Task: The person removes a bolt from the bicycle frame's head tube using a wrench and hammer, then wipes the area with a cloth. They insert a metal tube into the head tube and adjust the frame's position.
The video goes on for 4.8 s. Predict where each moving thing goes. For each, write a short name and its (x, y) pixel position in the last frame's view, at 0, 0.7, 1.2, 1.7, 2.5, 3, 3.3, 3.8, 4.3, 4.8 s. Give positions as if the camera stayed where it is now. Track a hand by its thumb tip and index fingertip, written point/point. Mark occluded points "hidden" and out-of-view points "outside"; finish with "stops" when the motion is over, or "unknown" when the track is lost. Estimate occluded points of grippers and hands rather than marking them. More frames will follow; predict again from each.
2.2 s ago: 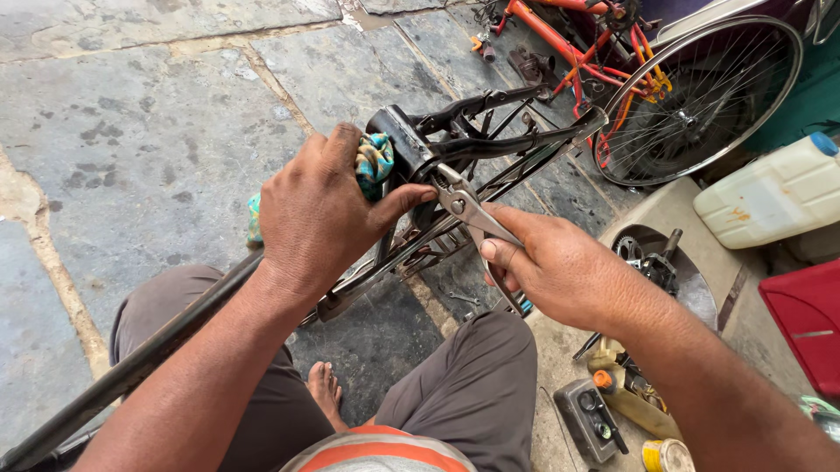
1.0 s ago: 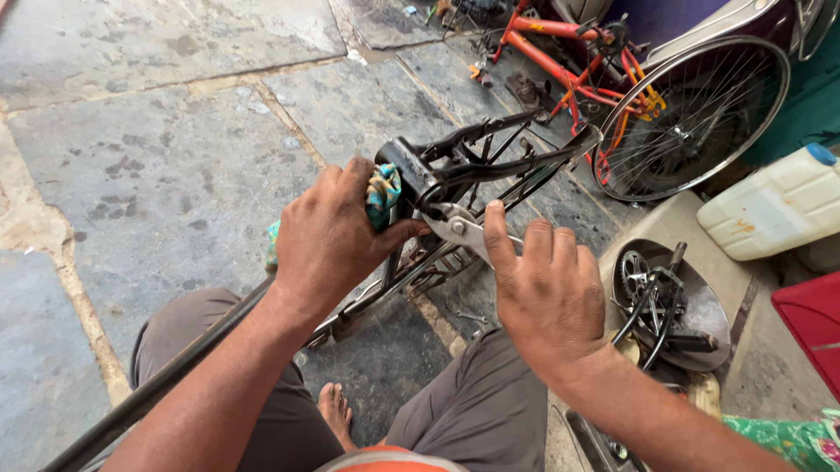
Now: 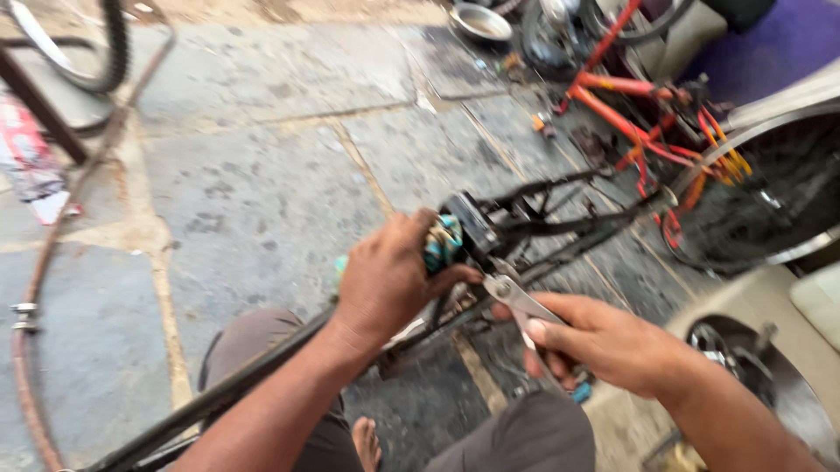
metal pliers: (517, 302) (536, 265) (534, 308) (530, 285) (513, 278) (542, 303) (525, 290) (532, 285) (520, 300) (508, 301)
left hand: (480, 281)/(430, 220) (479, 274)/(429, 220) (481, 269)/(430, 216) (481, 268)/(432, 219) (464, 259)/(430, 215) (479, 268)/(432, 217) (480, 270)/(432, 222) (467, 266)/(432, 215) (467, 262)/(433, 217) (475, 283)/(434, 219)
right hand: (531, 326)/(500, 312) (581, 293)/(586, 264) (541, 342)/(521, 322) (542, 312)/(509, 297) (569, 308)/(545, 258) (545, 339)/(522, 327) (541, 322)/(510, 301) (538, 302)/(510, 311) (538, 336)/(549, 297) (520, 333)/(490, 314)

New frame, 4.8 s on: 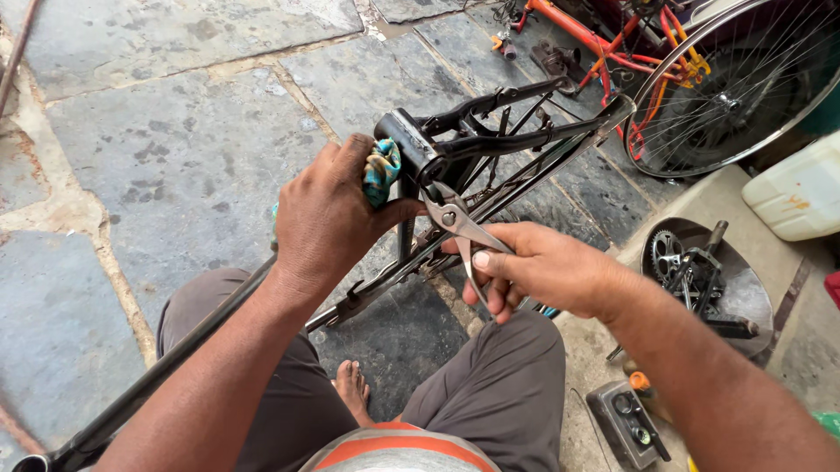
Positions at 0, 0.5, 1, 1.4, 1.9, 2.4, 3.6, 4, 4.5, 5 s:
metal pliers: (463, 231) (472, 220) (487, 196) (484, 243) (466, 232) (473, 225) (474, 233) (473, 219) (478, 201) (479, 199)
left hand: (426, 217)/(373, 152) (427, 210)/(374, 151) (425, 208)/(370, 150) (428, 209)/(370, 155) (427, 212)/(372, 153) (430, 214)/(374, 153) (428, 209)/(371, 150) (428, 205)/(371, 154) (429, 208)/(371, 152) (428, 199)/(371, 147)
right hand: (479, 261)/(448, 247) (486, 251)/(461, 256) (527, 219)/(516, 178) (485, 273)/(475, 281) (480, 257)/(456, 257) (493, 248)/(476, 273) (491, 261)/(475, 259) (496, 245)/(473, 235) (501, 239)/(514, 207) (490, 239)/(516, 215)

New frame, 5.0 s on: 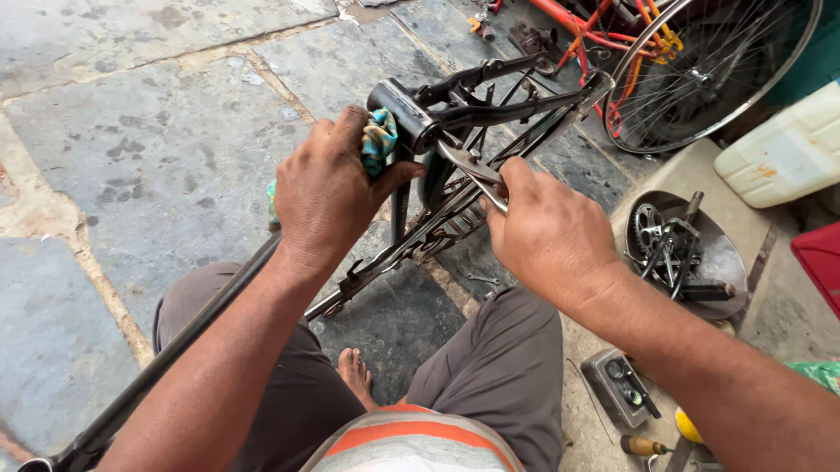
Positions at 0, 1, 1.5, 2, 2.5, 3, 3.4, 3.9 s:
black bicycle frame: (409, 126) (414, 134) (407, 128) (406, 129) (406, 122) (405, 126) (409, 122) (416, 229)
metal pliers: (475, 172) (474, 221) (462, 178) (466, 177) (447, 182) (450, 178) (451, 175) (594, 386)
teal patterned cloth: (378, 139) (373, 137) (371, 136) (373, 136) (374, 133) (376, 138) (372, 133) (355, 230)
left hand: (424, 174)/(364, 124) (422, 172)/(364, 139) (418, 169)/(367, 136) (421, 165)/(366, 133) (415, 160)/(363, 125) (422, 177)/(369, 131) (412, 170)/(371, 126) (393, 301)/(381, 295)
right hand: (488, 211)/(512, 185) (459, 237)/(453, 247) (490, 212)/(496, 157) (505, 202)/(520, 155) (456, 221)/(485, 199) (477, 208)/(491, 199) (490, 193)/(493, 185) (582, 398)/(592, 404)

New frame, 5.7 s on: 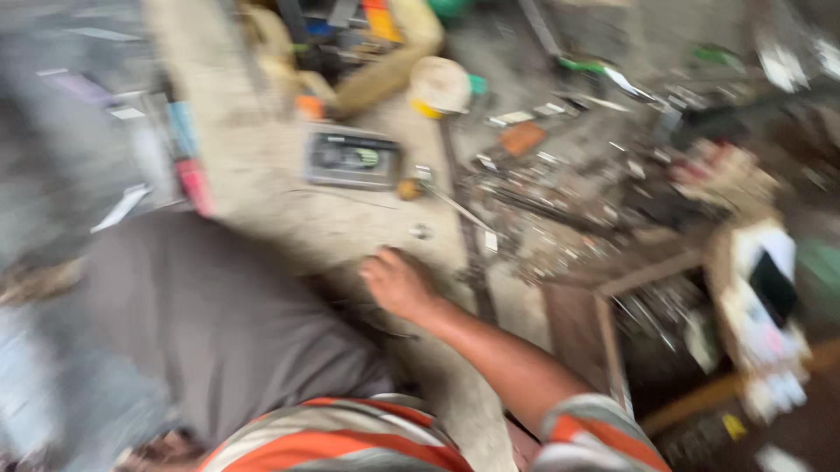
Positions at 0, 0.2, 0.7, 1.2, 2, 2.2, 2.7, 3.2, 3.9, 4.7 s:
large double open-ended wrench: (152, 151) (152, 151) (152, 151) (160, 121) outside outside outside outside outside outside
right hand: (368, 274)/(368, 268) (343, 273)/(343, 269) (163, 163)/(153, 160) (168, 160)/(161, 147) outside outside outside outside outside outside

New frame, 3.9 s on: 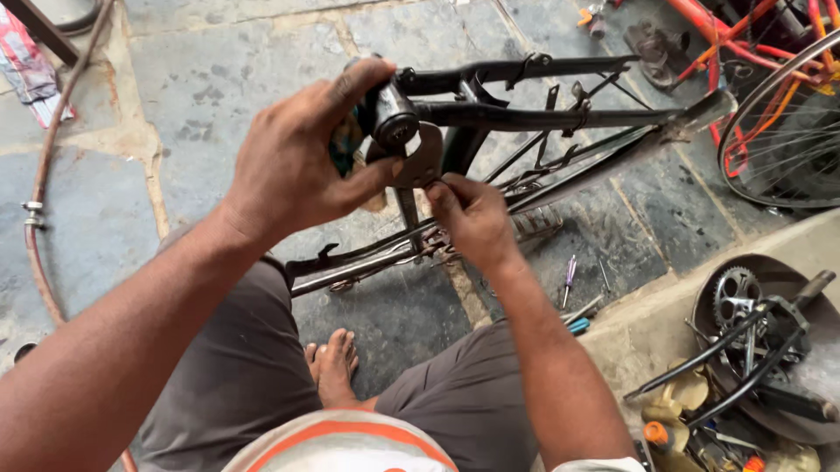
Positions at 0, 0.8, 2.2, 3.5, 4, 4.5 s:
black bicycle frame: (399, 136) (399, 137) (396, 161) (390, 172) (387, 170) (384, 180)
teal patterned cloth: (348, 152) (346, 157) (343, 152) (336, 204) (336, 198) (333, 187)
large double open-ended wrench: (428, 186) (407, 184) (509, 246) (434, 51) (384, 74) (448, 23)
left hand: (396, 163)/(386, 68) (386, 172)/(381, 74) (385, 187)/(382, 78) (362, 138)/(384, 72) (354, 136)/(374, 65) (385, 174)/(381, 73)
right hand: (430, 192)/(431, 214) (411, 195)/(407, 224) (520, 268)/(522, 247) (460, 66)/(527, 4) outside (447, 55)/outside

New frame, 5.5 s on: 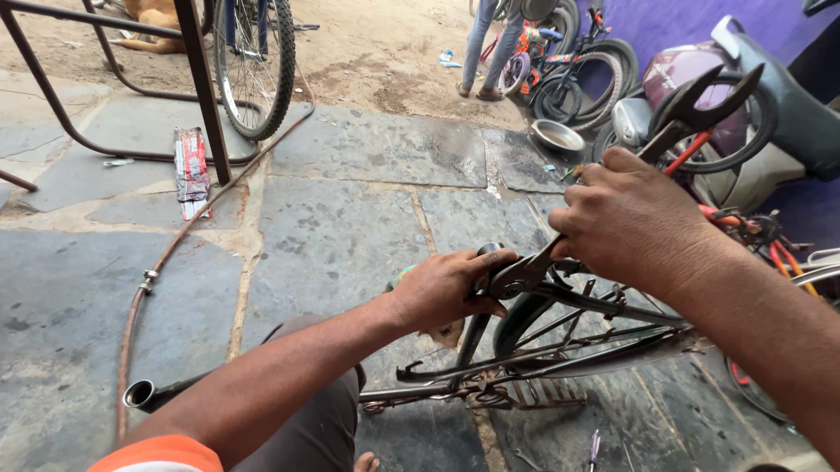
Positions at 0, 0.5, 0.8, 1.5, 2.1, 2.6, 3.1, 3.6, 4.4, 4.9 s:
black bicycle frame: (475, 328) (475, 327) (486, 302) (488, 309) (488, 302) (488, 302) (488, 302) (488, 302) (477, 267) (416, 215)
teal patterned cloth: (444, 328) (444, 325) (456, 292) (391, 308) (485, 410) (461, 428) outside (516, 426) (585, 258) (495, 191)
large double open-ended wrench: (614, 197) (539, 170) (758, 325) outside hidden hidden hidden hidden hidden hidden
left hand: (505, 317)/(515, 252) (499, 311)/(508, 247) (478, 301)/(473, 243) (415, 332)/(409, 292) (460, 453)/(481, 398) (459, 409)/(465, 418) outside (470, 428)/(463, 391) (399, 284)/(377, 280) (354, 249)/(328, 251)
right hand: (559, 255)/(579, 233) (533, 228)/(546, 226) (675, 346)/(739, 342) outside (504, 413)/(507, 380) (450, 461)/(474, 426) outside/(448, 455) (528, 435)/(520, 418) (597, 249)/(584, 243) (504, 174)/(499, 179)

